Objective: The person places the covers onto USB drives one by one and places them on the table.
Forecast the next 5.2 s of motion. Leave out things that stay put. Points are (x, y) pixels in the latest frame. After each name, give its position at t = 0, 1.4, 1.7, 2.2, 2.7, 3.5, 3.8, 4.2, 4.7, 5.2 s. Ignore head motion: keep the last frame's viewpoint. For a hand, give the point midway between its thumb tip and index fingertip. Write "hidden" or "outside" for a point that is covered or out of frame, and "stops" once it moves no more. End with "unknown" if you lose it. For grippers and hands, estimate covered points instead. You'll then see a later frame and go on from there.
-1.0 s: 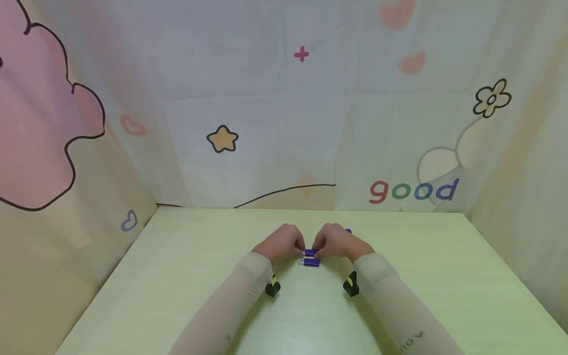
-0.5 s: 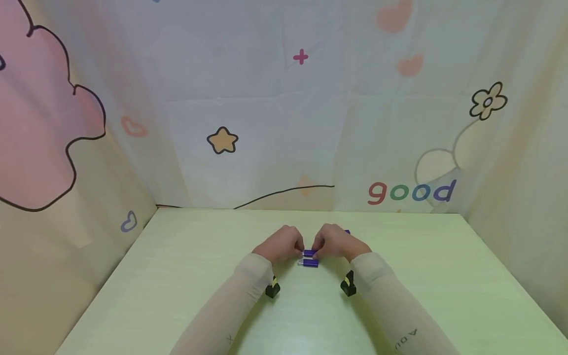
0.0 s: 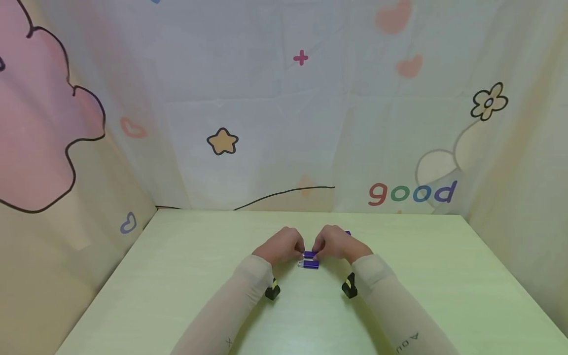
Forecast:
left hand: (303, 251) (297, 242) (289, 239) (277, 238) (274, 242) (276, 242) (276, 242) (276, 243) (270, 245) (269, 245)
right hand: (313, 252) (316, 239) (323, 236) (335, 238) (340, 242) (342, 245) stops

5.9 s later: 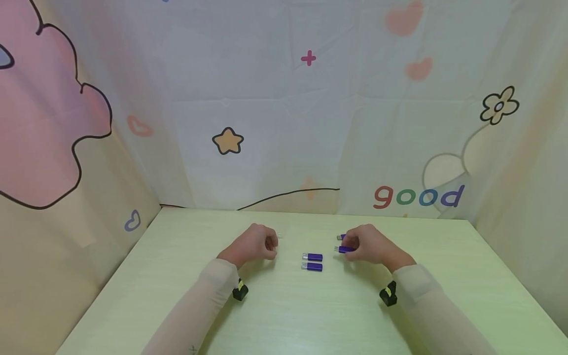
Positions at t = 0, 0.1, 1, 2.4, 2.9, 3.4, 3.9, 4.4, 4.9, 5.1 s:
purple USB drive: (344, 249) (343, 249) (333, 252) (321, 254) stops
clear plastic USB cap: (276, 250) (277, 250) (289, 255) (304, 254) stops
left hand: (276, 247) (276, 248) (290, 254) (302, 252) (304, 253) stops
right hand: (341, 249) (339, 249) (329, 251) (318, 252) stops

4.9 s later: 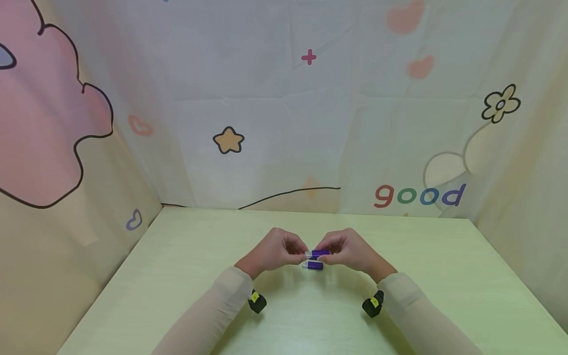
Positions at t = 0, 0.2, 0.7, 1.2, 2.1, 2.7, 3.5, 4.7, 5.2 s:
left hand: (308, 252) (308, 252) (308, 252) (308, 249) (307, 242) (307, 242) (307, 243) (305, 239) (295, 233)
right hand: (316, 251) (316, 252) (314, 251) (313, 247) (316, 242) (316, 243) (317, 244) (320, 238) (332, 233)

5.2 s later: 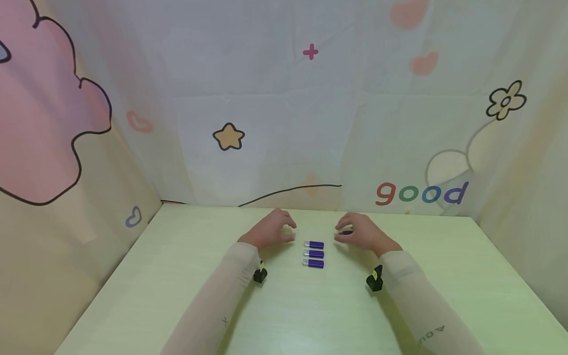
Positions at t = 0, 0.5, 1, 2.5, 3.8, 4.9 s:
purple USB drive: (347, 233) (347, 233) (348, 234) (345, 236) (339, 244) (326, 258)
clear plastic USB cap: hidden (281, 230) (281, 231) (281, 234) (284, 238) (297, 255)
left hand: (296, 231) (287, 230) (284, 231) (279, 231) (286, 235) (297, 251)
right hand: (333, 231) (339, 231) (341, 232) (342, 236) (336, 243) (324, 256)

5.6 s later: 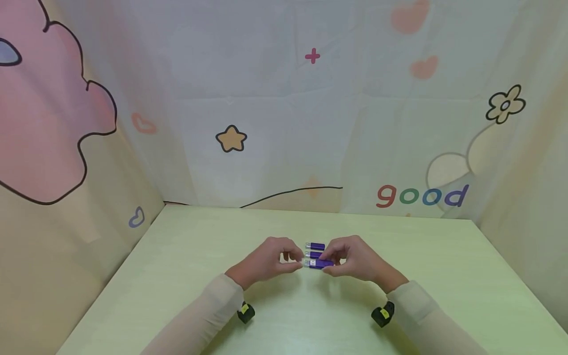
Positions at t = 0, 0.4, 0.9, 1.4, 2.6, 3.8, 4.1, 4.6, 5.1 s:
purple USB drive: (322, 263) (321, 264) (320, 265) (320, 265) (318, 265) (317, 252) (316, 243) (316, 234) (316, 235)
clear plastic USB cap: (304, 260) (304, 264) (306, 265) (308, 266) (309, 266) (307, 252) (308, 243) (308, 234) (309, 235)
left hand: (303, 258) (305, 261) (306, 263) (307, 263) (309, 262) (308, 249) (309, 240) (309, 231) (310, 232)
right hand: (320, 262) (320, 263) (319, 263) (319, 263) (316, 263) (313, 249) (314, 241) (316, 232) (318, 233)

